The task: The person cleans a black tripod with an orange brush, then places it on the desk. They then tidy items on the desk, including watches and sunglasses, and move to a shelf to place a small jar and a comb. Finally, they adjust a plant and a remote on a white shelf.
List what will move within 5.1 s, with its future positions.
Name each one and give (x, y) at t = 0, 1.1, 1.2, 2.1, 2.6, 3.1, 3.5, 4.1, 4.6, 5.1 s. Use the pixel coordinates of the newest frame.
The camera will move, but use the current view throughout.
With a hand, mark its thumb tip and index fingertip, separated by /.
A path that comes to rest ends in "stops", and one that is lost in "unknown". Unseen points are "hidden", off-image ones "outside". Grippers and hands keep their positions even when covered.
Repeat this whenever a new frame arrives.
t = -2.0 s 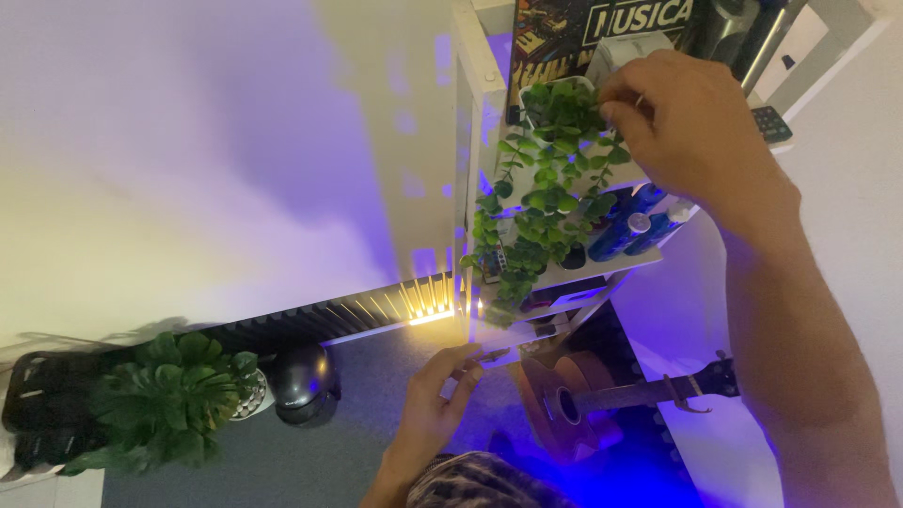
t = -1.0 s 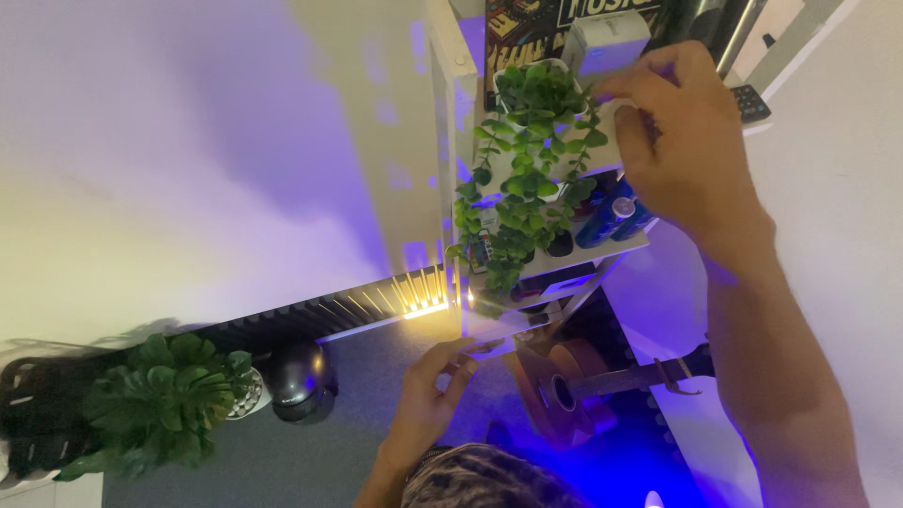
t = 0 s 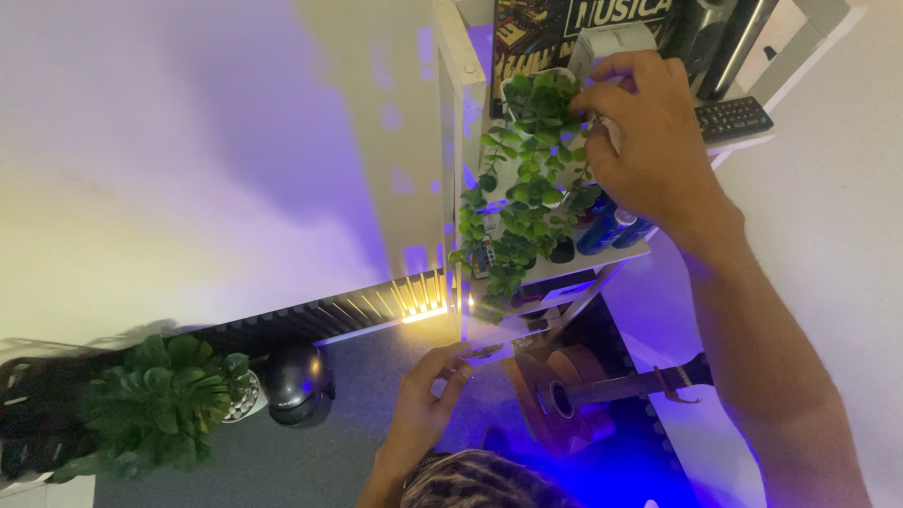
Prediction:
three-head electric shaver: (701, 34) (701, 34) (701, 34) (701, 34) (701, 34) (701, 34) (713, 10) (697, 12) (691, 15) (686, 15)
left hand: (469, 370)/(468, 344) (487, 371)/(487, 344) (487, 372)/(487, 345) (489, 369)/(487, 345) (489, 371)/(486, 345) (480, 370)/(478, 346) stops
right hand: (598, 135)/(581, 114) (666, 119)/(683, 65) (660, 104)/(679, 39) (630, 72)/(613, 24) (664, 56)/outside (685, 46)/(736, 24) (668, 54)/(706, 39) (657, 53)/(695, 44) (657, 55)/(692, 41) (656, 67)/(700, 43)

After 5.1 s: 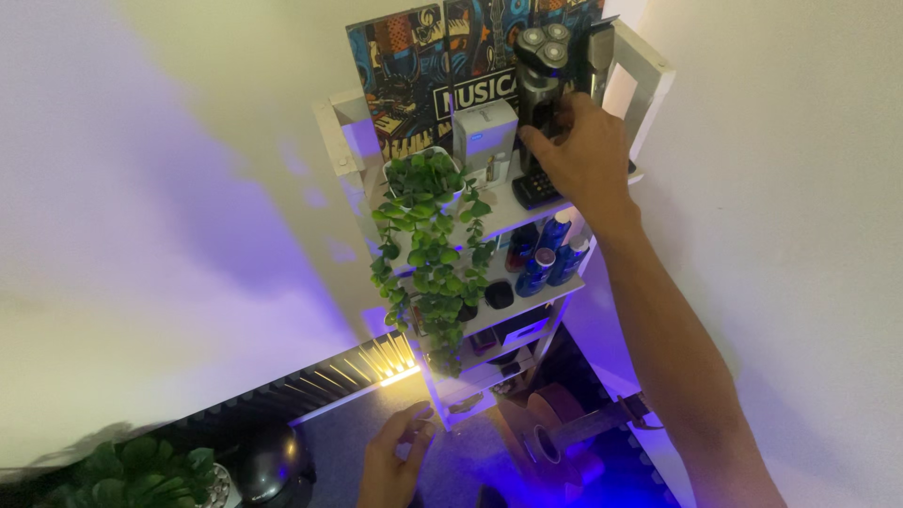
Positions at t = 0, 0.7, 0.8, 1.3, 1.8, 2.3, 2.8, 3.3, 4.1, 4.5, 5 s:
silver and black hair trimmer: (595, 73) (595, 73) (592, 84) (587, 87) (582, 88) (584, 88) (580, 124) stops
left hand: (430, 431)/(425, 406) (431, 429)/(427, 405) (432, 428)/(427, 405) (428, 428)/(424, 404) (429, 429)/(425, 406) (430, 430)/(426, 408) (432, 434)/(427, 408) (450, 436)/(444, 409) (484, 477)/(477, 454) (481, 487)/(473, 463) (478, 505)/(472, 479)
right hand: (524, 134)/(558, 111) (587, 99)/(617, 79) (581, 103)/(606, 88) (578, 106)/(595, 96) (570, 106)/(593, 97) (568, 110)/(597, 101) (618, 127)/(640, 109) (612, 281)/(623, 266) (519, 479)/(517, 456) (521, 484)/(520, 460) (518, 507)/(520, 479)

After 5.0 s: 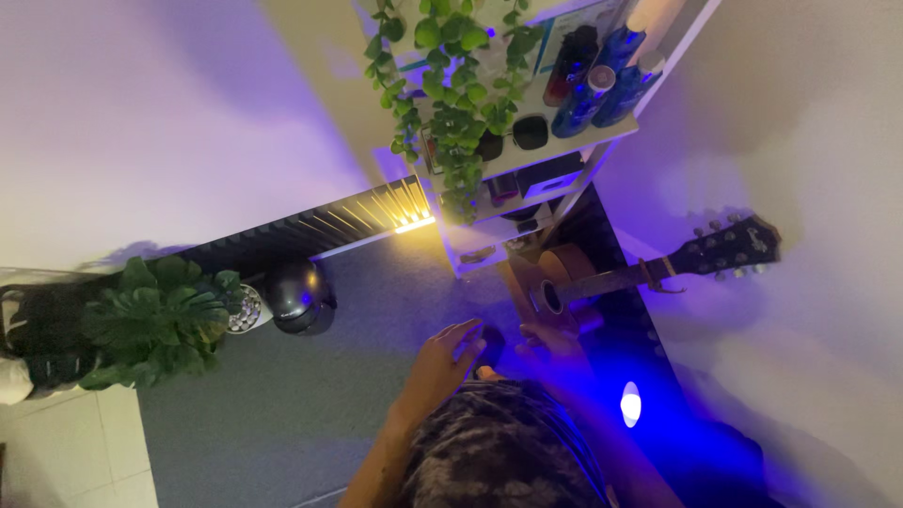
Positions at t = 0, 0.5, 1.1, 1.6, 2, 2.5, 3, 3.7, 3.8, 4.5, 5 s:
left hand: (481, 343)/(477, 320) (439, 400)/(442, 371) (420, 449)/(426, 417) (489, 383)/(491, 356) (572, 272)/(569, 246) (618, 178)/(612, 143) (581, 44)/(587, 14) (582, 12)/outside (588, 3)/outside outside outside
right hand: (519, 348)/(525, 325) (472, 412)/(482, 387) (448, 457)/(460, 431) (514, 400)/(523, 375) (604, 337)/(602, 311) (694, 193)/(716, 143) (686, 140)/(705, 94) (689, 125)/(704, 88) (690, 127)/(707, 88) (702, 134)/(717, 97) (699, 139)/(715, 105)

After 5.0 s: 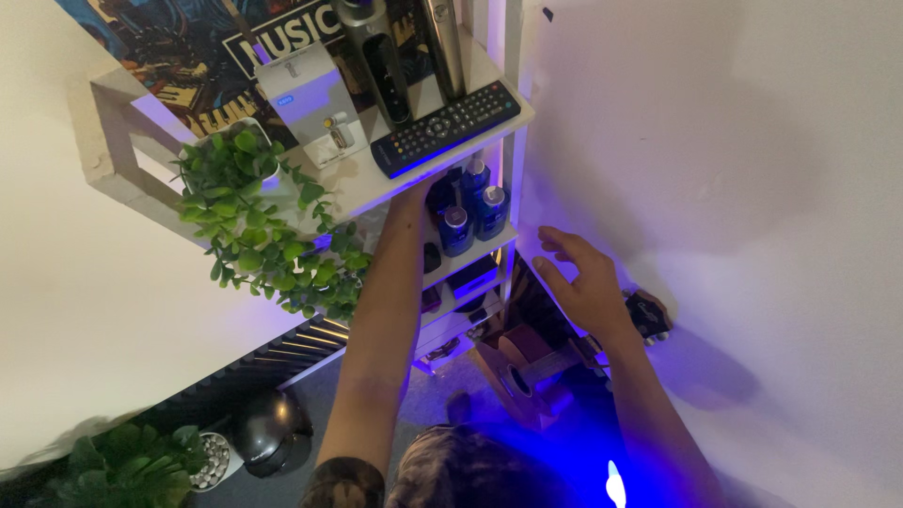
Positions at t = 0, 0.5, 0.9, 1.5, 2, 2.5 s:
left hand: (451, 132)/(439, 114) (451, 128)/(444, 113) (457, 139)/(452, 126) (509, 308)/(479, 250) (499, 430)/(458, 360) (473, 491)/(428, 423)
right hand: (538, 263)/(545, 232) (535, 263)/(542, 232) (533, 265)/(541, 232) (540, 306)/(542, 264) (556, 379)/(553, 327) (543, 429)/(535, 376)

